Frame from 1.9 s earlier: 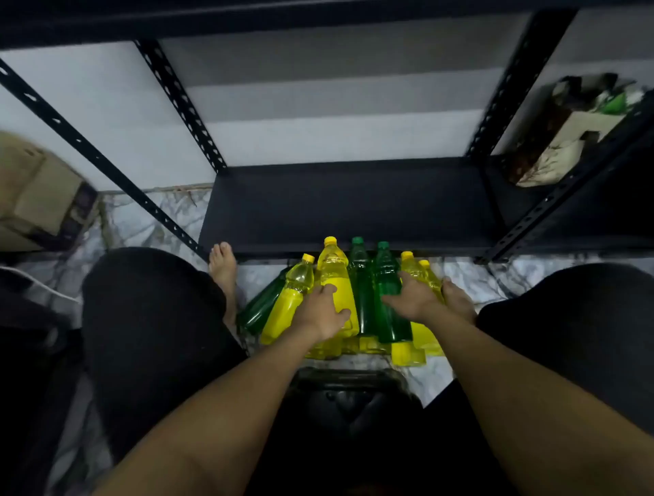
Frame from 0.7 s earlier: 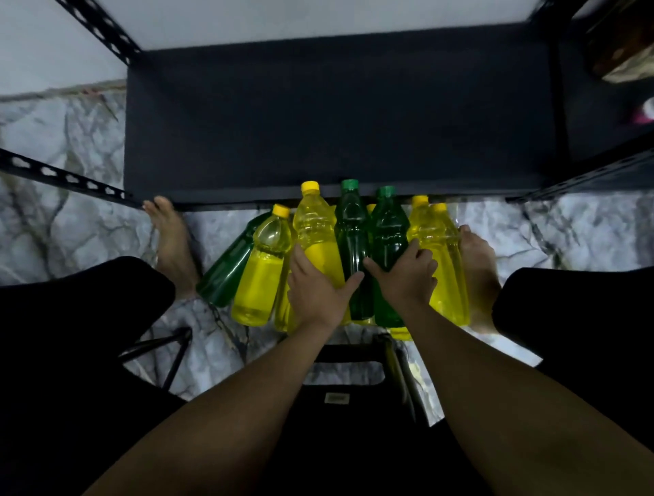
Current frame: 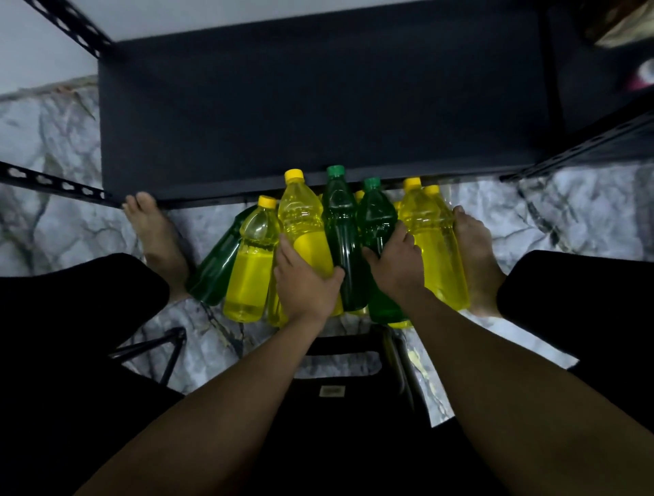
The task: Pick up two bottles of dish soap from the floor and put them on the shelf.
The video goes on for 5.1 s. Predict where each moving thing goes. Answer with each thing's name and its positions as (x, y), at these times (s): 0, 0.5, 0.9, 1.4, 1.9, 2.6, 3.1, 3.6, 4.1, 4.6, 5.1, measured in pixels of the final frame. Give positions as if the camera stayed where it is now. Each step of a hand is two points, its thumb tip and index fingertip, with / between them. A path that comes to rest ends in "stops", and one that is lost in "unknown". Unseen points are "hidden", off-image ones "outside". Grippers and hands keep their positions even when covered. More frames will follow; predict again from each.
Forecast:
yellow dish soap bottle: (306, 240) (299, 246) (274, 230) hidden hidden hidden hidden hidden hidden hidden hidden
green dish soap bottle: (381, 251) (378, 240) (365, 228) hidden hidden hidden hidden hidden hidden hidden hidden
left hand: (342, 266)/(280, 233) (328, 270)/(270, 230) (315, 258)/(229, 206) unknown
right hand: (364, 249)/(399, 227) (363, 238)/(397, 198) (348, 225)/(401, 156) unknown

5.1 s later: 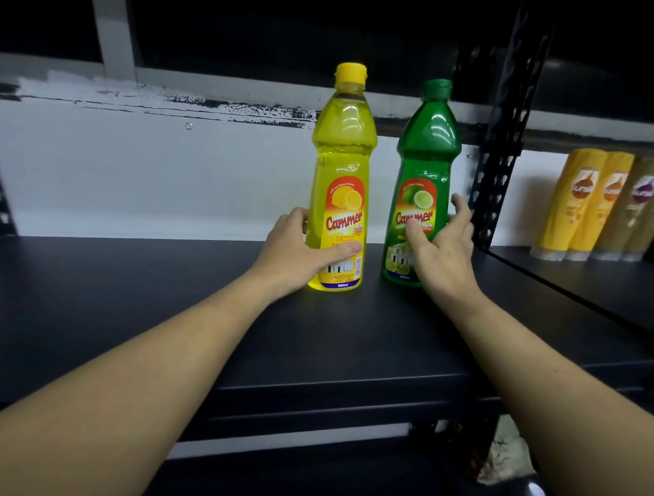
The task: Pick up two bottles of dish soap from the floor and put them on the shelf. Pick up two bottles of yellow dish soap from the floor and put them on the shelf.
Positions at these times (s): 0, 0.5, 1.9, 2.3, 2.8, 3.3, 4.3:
yellow dish soap bottle: (341, 181) (340, 184) (377, 178) (378, 175) (381, 176) (387, 191) (387, 191)
green dish soap bottle: (422, 186) (418, 187) (441, 181) (440, 180) (443, 180) (443, 193) (443, 193)
left hand: (358, 242)/(324, 217) (355, 244)/(314, 168) (404, 227)/(372, 175) (405, 229)/(374, 175) (398, 238)/(371, 183) (397, 268)/(369, 239) outside
right hand: (407, 219)/(454, 196) (386, 254)/(454, 196) (424, 236)/(480, 197) (423, 234)/(477, 195) (425, 230)/(479, 199) (416, 263)/(442, 233) outside

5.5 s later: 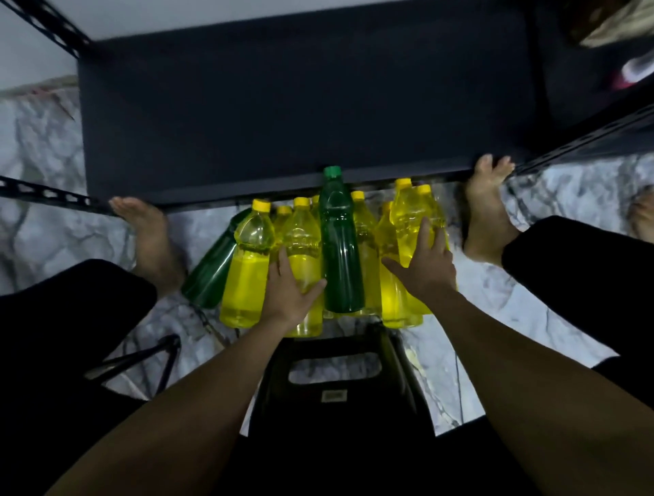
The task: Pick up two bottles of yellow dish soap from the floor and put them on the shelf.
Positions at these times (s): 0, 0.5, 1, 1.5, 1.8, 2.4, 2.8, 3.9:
yellow dish soap bottle: (304, 266) (301, 265) (297, 268) (295, 267) (287, 332) hidden hidden hidden
yellow dish soap bottle: (414, 243) (414, 242) (414, 256) (396, 277) (615, 455) hidden hidden hidden
left hand: (326, 280)/(280, 246) (325, 292)/(276, 240) (312, 292)/(273, 244) (317, 292)/(270, 219) (336, 293)/(231, 127) unknown
right hand: (384, 256)/(429, 218) (392, 267)/(434, 218) (393, 273)/(435, 228) (372, 279)/(426, 218) (425, 284)/(648, 163) unknown

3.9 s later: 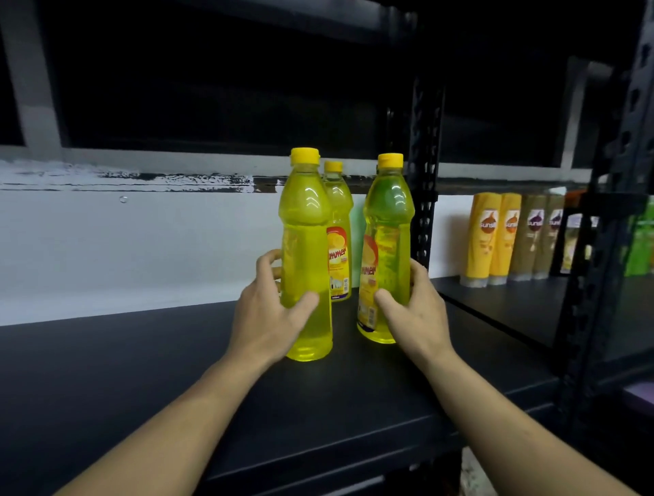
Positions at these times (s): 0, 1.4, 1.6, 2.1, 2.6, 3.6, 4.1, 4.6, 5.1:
yellow dish soap bottle: (307, 256) (310, 251) (309, 249) (309, 250) (328, 249) (337, 242) (339, 240) stops
yellow dish soap bottle: (385, 251) (385, 246) (385, 245) (389, 243) (409, 241) (399, 238) (395, 237) (395, 236) (400, 235)
left hand: (318, 292)/(284, 249) (330, 296)/(275, 247) (322, 292)/(278, 247) (335, 305)/(281, 232) (358, 302)/(309, 231) (362, 298)/(320, 234) (360, 296)/(323, 233) (363, 296)/(325, 234) (359, 309)/(319, 247)
right hand: (372, 290)/(403, 255) (356, 297)/(424, 250) (365, 295)/(418, 250) (364, 299)/(421, 248) (389, 290)/(442, 247) (393, 298)/(432, 243) (392, 298)/(431, 244) (386, 292)/(431, 244) (394, 294)/(440, 246)

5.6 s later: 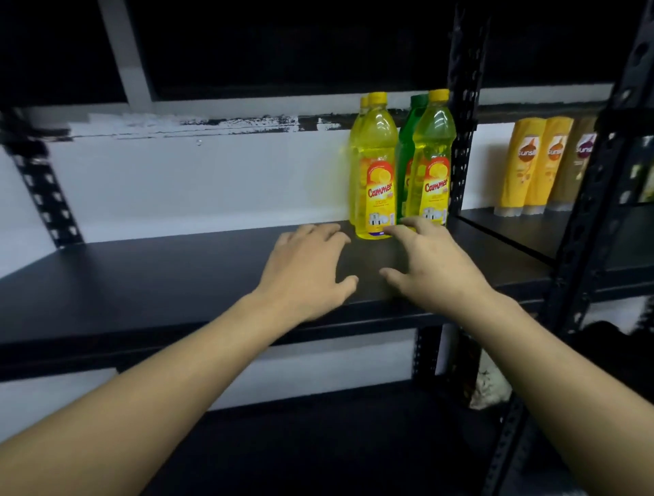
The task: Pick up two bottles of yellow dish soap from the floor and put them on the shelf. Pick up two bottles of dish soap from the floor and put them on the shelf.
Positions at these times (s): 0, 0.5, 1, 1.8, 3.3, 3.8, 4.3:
left hand: (360, 273)/(350, 232) (288, 437)/(278, 392) outside outside outside outside outside/(242, 484)
right hand: (380, 271)/(386, 226) (320, 443)/(320, 394) outside outside outside outside outside/(356, 449)

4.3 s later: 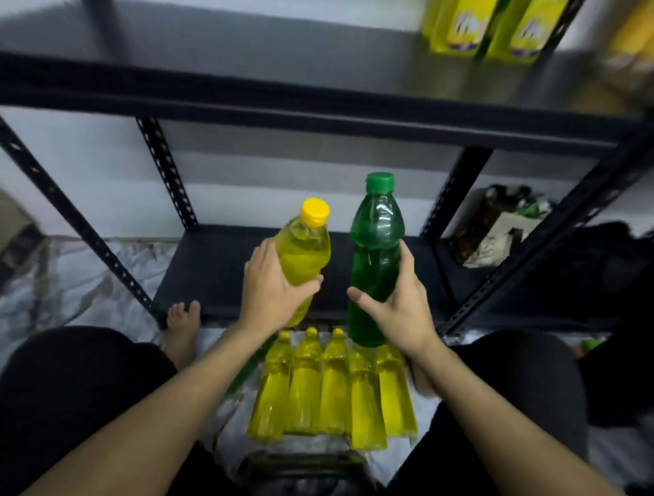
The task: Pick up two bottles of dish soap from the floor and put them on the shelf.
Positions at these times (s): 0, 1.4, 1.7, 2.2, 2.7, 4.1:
yellow dish soap bottle: (300, 264) outside outside outside outside outside
green dish soap bottle: (375, 262) outside outside outside outside outside
left hand: (323, 276)/(291, 247) outside outside outside outside outside
right hand: (349, 290)/(393, 235) outside outside outside outside outside

